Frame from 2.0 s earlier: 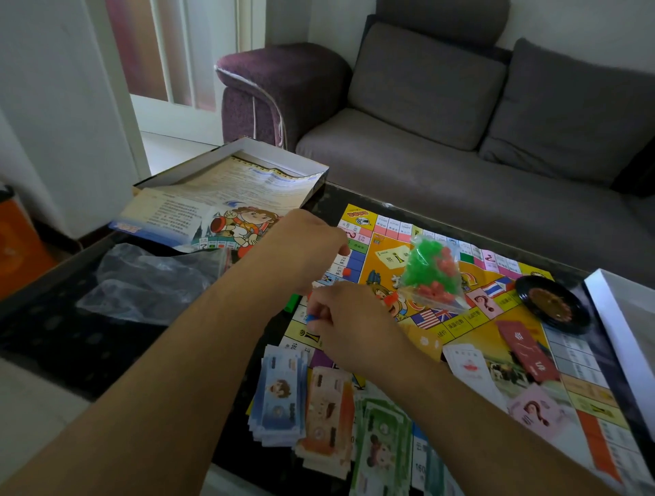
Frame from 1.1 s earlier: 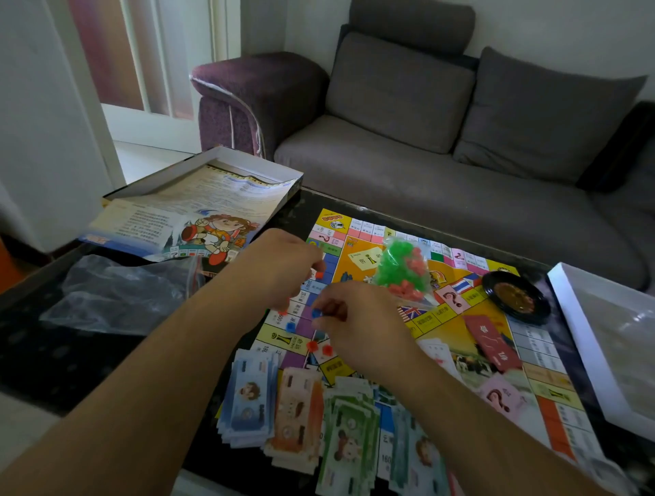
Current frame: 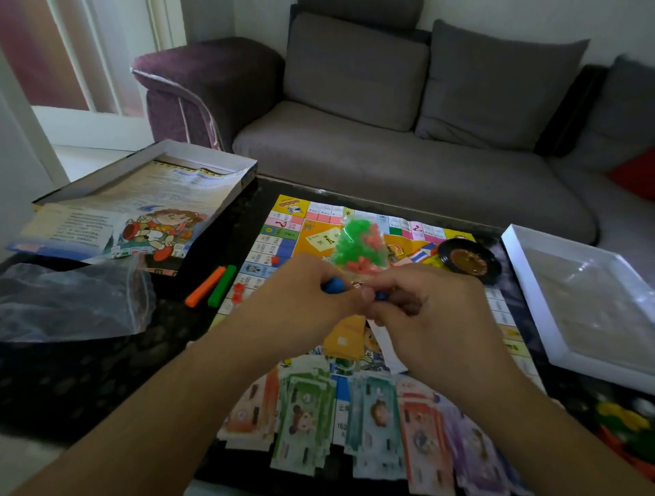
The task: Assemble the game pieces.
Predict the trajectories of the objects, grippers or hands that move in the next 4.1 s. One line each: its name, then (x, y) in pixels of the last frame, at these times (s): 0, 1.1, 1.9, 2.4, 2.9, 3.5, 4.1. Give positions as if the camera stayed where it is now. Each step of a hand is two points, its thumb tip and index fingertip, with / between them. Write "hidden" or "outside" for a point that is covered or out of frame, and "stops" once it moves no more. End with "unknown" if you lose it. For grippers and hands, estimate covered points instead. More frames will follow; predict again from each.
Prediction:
stack of blue game pieces: (334, 285) (353, 288) (364, 298) (357, 293) (367, 300) (364, 299) (345, 281)
small blue game piece: (380, 296) (397, 276) (400, 285) (402, 289) (394, 290) (395, 288) (416, 292)
left hand: (373, 289)/(342, 320) (399, 286)/(405, 299) (403, 288)/(397, 282) (408, 297)/(396, 306) (398, 297)/(392, 310) (406, 295)/(413, 307) (396, 274)/(392, 291)
right hand: (369, 304)/(359, 287) (411, 271)/(394, 267) (402, 278)/(391, 284) (402, 283)/(393, 291) (403, 277)/(385, 296) (406, 280)/(391, 290) (420, 260)/(406, 287)

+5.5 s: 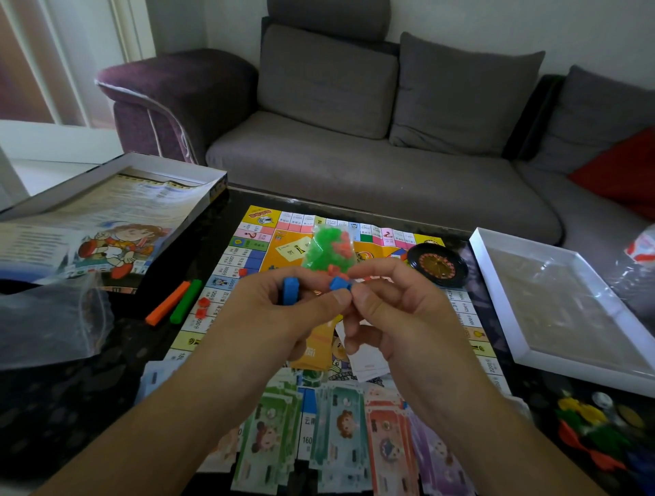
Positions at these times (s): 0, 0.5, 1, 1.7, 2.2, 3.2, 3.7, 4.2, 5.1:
stack of blue game pieces: (291, 290) (288, 287) (299, 299) (295, 293) (331, 305) (322, 294) (313, 320) (324, 324) (214, 301)
small blue game piece: (341, 284) (340, 291) (343, 311) (347, 304) (359, 285) hidden hidden hidden hidden
left hand: (348, 297)/(344, 296) (341, 300)/(340, 307) (351, 327)/(334, 334) (347, 308)/(347, 326) (344, 317)/(359, 335) (345, 304)/(339, 321) unknown
right hand: (354, 294)/(345, 285) (349, 308)/(348, 286) (347, 330)/(338, 309) (344, 317)/(334, 294) (357, 291)/(361, 277) (342, 321)/(325, 267) (296, 370)/(306, 279) (307, 377)/(322, 280) (200, 329)/(220, 276)

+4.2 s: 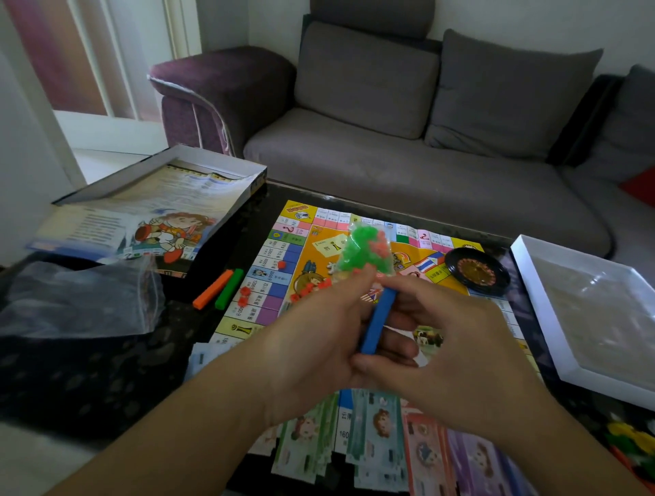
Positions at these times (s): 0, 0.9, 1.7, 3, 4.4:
stack of blue game pieces: (378, 320) (259, 291) hidden (265, 285) (265, 285)
stack of red game pieces: (244, 297) (244, 297) (241, 294) (376, 294) (363, 319)
left hand: (389, 272)/(414, 325) (246, 245)/(238, 264) (232, 239)/(240, 253) (374, 308)/(377, 310) (374, 327)/(372, 332)
right hand: (356, 371)/(370, 276) (241, 316)/(260, 266) (235, 293)/(234, 291) (382, 293)/(383, 287) (365, 331)/(356, 312)

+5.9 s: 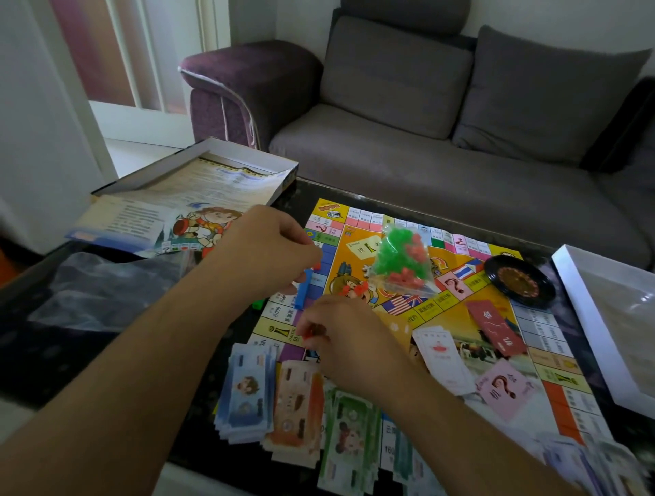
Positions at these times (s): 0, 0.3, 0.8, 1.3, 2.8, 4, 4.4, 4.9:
stack of red game pieces: (315, 266) (351, 279) (430, 309) (444, 311) (442, 305) (424, 317) (367, 287) (315, 259)
small red game piece: (310, 332) (312, 329) (440, 300) hidden hidden hidden hidden hidden
left hand: (319, 250)/(317, 248) (320, 250)/(321, 251) (426, 300)/(438, 319) (457, 304)/(468, 323) (448, 319)/(476, 292) (438, 336)/(433, 299) (347, 270)/(352, 269) (326, 246)/(331, 248)
right hand: (312, 335)/(297, 333) (320, 338)/(301, 332) (441, 306)/(438, 289) (462, 304)/(458, 285) (484, 297)/(475, 274) (442, 322)/(437, 306) (442, 315)/(435, 294) (355, 309)/(353, 279)

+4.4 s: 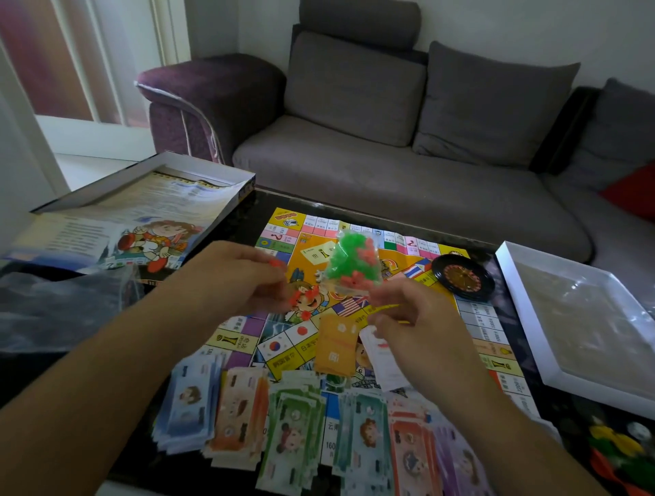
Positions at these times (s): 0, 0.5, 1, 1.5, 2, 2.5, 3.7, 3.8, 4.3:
stack of red game pieces: (299, 289) (256, 266) (269, 266) (361, 296) (366, 287) (364, 285) (373, 289) (370, 287) (362, 306)
small red game piece: (313, 292) (304, 287) (295, 283) hidden hidden hidden hidden hidden hidden
left hand: (282, 275)/(288, 274) (266, 253)/(272, 255) (268, 261)/(280, 261) (355, 286)/(356, 319) (365, 279)/(355, 306) (365, 274)/(360, 302) (366, 284)/(375, 309) (360, 290)/(369, 310) (355, 302)/(361, 317)
right hand: (374, 312)/(365, 292) (302, 313)/(301, 284) (299, 285)/(293, 279) (352, 312)/(354, 286) (365, 295)/(363, 273) (366, 295)/(365, 280) (377, 293)/(375, 288) (372, 295)/(372, 289) (360, 315)/(363, 309)

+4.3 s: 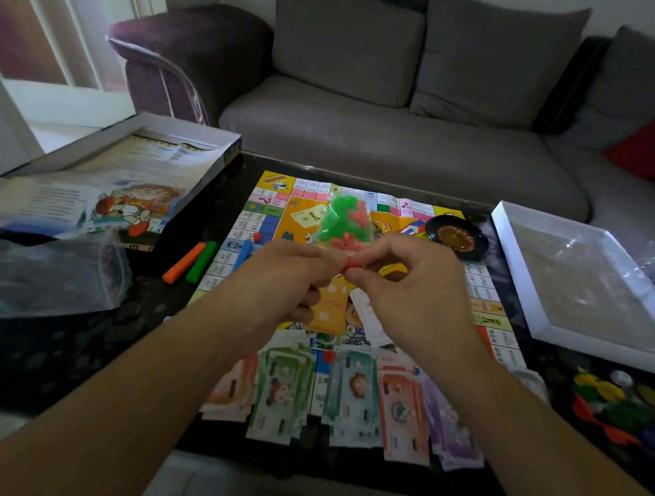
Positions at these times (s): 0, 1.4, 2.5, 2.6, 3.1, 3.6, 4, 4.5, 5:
stack of red game pieces: (350, 263) (352, 248) (356, 246) (357, 247) (357, 241) (329, 260) (339, 267) (337, 274) (326, 284)
left hand: (343, 258)/(349, 274) (350, 252)/(351, 270) (364, 246)/(362, 265) (364, 245)/(355, 264) (365, 241)/(392, 243) (361, 245)/(387, 245) (351, 282)/(375, 260) (346, 287)/(372, 270) (339, 292)/(366, 267)
right hand: (348, 272)/(351, 265) (367, 248)/(368, 240) (368, 248)/(373, 234) (367, 248)/(374, 236) (355, 246)/(370, 243) (393, 219)/(397, 211) (358, 262)/(357, 244) (353, 268)/(356, 258) (342, 276)/(334, 264)

